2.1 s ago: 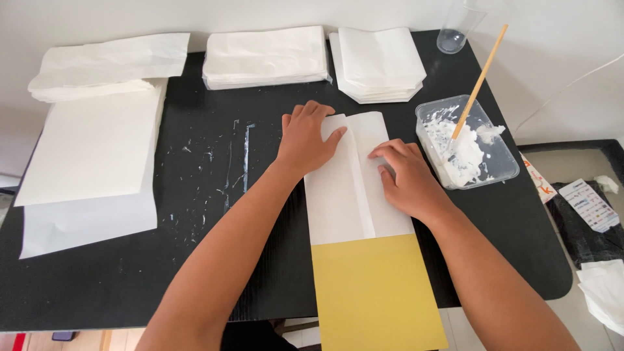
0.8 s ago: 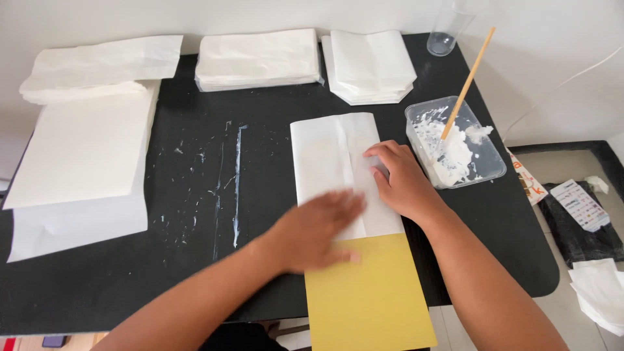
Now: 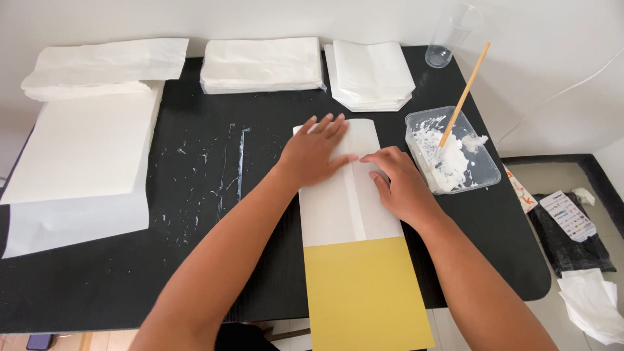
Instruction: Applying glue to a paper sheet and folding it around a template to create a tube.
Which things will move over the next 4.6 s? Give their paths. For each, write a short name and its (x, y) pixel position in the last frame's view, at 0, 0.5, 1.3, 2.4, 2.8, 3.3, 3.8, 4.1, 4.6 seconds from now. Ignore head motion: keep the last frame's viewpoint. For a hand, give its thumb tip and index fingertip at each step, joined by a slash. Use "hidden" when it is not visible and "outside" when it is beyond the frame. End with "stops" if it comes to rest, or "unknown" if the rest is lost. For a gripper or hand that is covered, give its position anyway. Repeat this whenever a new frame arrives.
white paper tube: (348, 182) (343, 181) (338, 184) (308, 172) (350, 207) (337, 210) (327, 199) (333, 168) (301, 180)
yellow cardboard template: (366, 295) (366, 295) (365, 299) (342, 280) (398, 326) (397, 348) (395, 345) (380, 322) (332, 316)
left hand: (356, 158)/(346, 127) (365, 266)/(369, 222) (348, 280)/(357, 221) (322, 225)/(321, 183) (303, 196)/(278, 171) (268, 160)/(269, 162) (264, 162)/(267, 150) (303, 213)/(313, 188) (295, 247)/(302, 222)
right hand: (374, 173)/(364, 162) (375, 173)/(362, 160) (351, 164)/(338, 146) (340, 272)/(382, 215) (401, 321)/(453, 289) (407, 331)/(445, 295) (405, 334)/(447, 295) (395, 319)/(438, 285) (364, 296)/(397, 250)

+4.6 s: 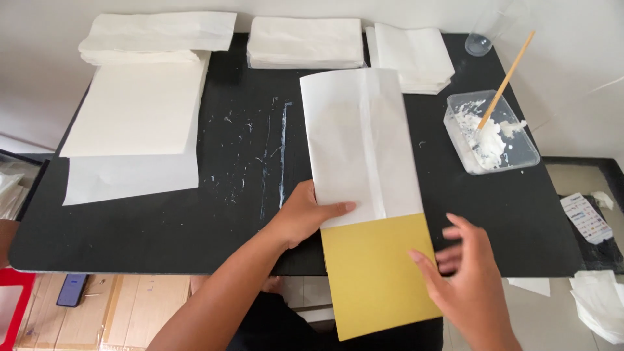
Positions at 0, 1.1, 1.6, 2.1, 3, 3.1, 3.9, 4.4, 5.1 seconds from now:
white paper tube: (361, 146) (359, 168) (362, 163) (371, 158) (375, 165) (375, 167) (372, 165) (373, 167) (367, 165)
yellow cardboard template: (380, 275) (378, 273) (380, 265) (370, 260) (393, 230) (392, 232) (380, 235) stops
left hand: (354, 206)/(354, 189) (370, 156)/(367, 126) (379, 203)/(379, 161) (355, 226)/(367, 206) (357, 141)/(340, 110) (359, 146)/(350, 116) (344, 147)/(342, 127) (345, 142)/(344, 124) (342, 153)/(349, 144)
right hand: (411, 260)/(444, 220) (374, 256)/(377, 219) (373, 253)/(379, 219) (396, 230)/(391, 198) (383, 146)/(385, 121) (383, 146)/(385, 121) (389, 144)/(392, 130) (390, 142)/(395, 127) (394, 148)/(388, 141)

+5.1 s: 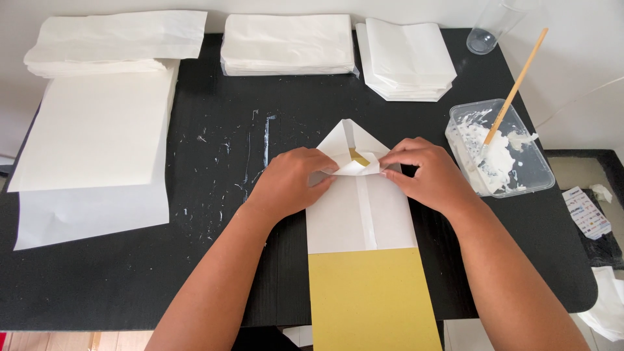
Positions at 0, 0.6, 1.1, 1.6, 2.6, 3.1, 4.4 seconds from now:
left hand: (329, 181)/(336, 170) (354, 201)/(356, 180) (361, 204)/(364, 179) (358, 221)/(360, 193) (343, 192)/(365, 171) (339, 196)/(366, 176) (360, 248)/(354, 221)
right hand: (388, 173)/(381, 165) (382, 186)/(373, 164) (377, 188)/(373, 163) (369, 210)/(363, 174) (364, 235)/(357, 204) (361, 246)/(359, 214) (400, 209)/(383, 192)

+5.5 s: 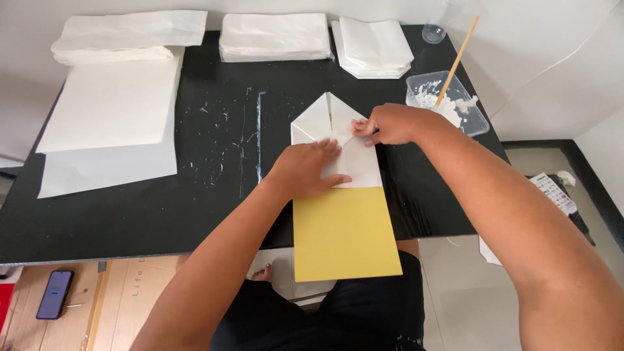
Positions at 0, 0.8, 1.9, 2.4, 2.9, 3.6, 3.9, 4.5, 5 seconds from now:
left hand: (348, 176)/(338, 154) (345, 160)/(338, 134) (341, 159)/(338, 144) (334, 130)/(336, 108) (349, 123)/(351, 111) (335, 118)/(338, 111) (291, 199)/(295, 198) (246, 228)/(268, 210) (325, 139)/(327, 122)
right hand: (363, 147)/(355, 140) (365, 126)/(353, 127) (342, 111)/(328, 99) (368, 133)/(360, 142) (401, 96)/(385, 125) (413, 82)/(391, 113) (417, 76)/(393, 106) (392, 85)/(373, 111) (349, 126)/(343, 111)

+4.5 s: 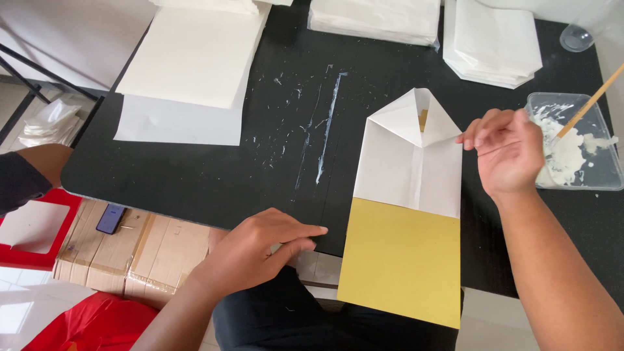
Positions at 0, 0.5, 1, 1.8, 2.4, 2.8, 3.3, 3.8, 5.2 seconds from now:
left hand: (297, 241)/(326, 230) (406, 156)/(414, 135) (407, 166)/(413, 151) (423, 151)/(419, 149) (441, 116)/(428, 87) (427, 178)/(431, 137) (431, 175)/(433, 132) (423, 178)/(423, 158) (411, 176)/(413, 158)
right hand: (521, 113)/(481, 139) (438, 145)/(436, 125) (431, 153)/(429, 129) (429, 151)/(429, 129) (432, 152)/(429, 129) (445, 150)/(429, 135) (444, 147)/(427, 132) (406, 121)/(385, 109) (443, 138)/(439, 119)

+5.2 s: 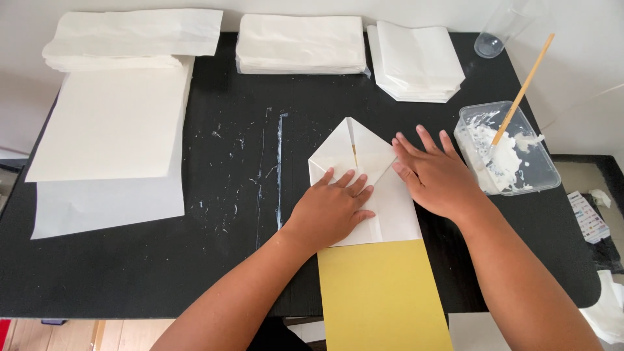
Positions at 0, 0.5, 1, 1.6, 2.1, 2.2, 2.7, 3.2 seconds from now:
yellow cardboard template: (382, 300) (382, 300) (379, 306) (386, 304) (387, 304) (387, 304) (387, 304) (373, 309)
left hand: (372, 213)/(370, 191) (382, 190)/(378, 157) (377, 157)/(368, 118) (355, 199)/(358, 181) (351, 197)/(356, 180) (351, 197)/(356, 180) (348, 189)/(354, 180) (347, 188)/(348, 182)
right hand: (394, 167)/(386, 146) (387, 173)/(378, 153) (392, 176)/(380, 153) (368, 205)/(364, 176) (366, 201)/(363, 189) (365, 200)/(363, 193) (369, 194)/(364, 177) (369, 183)/(367, 183)

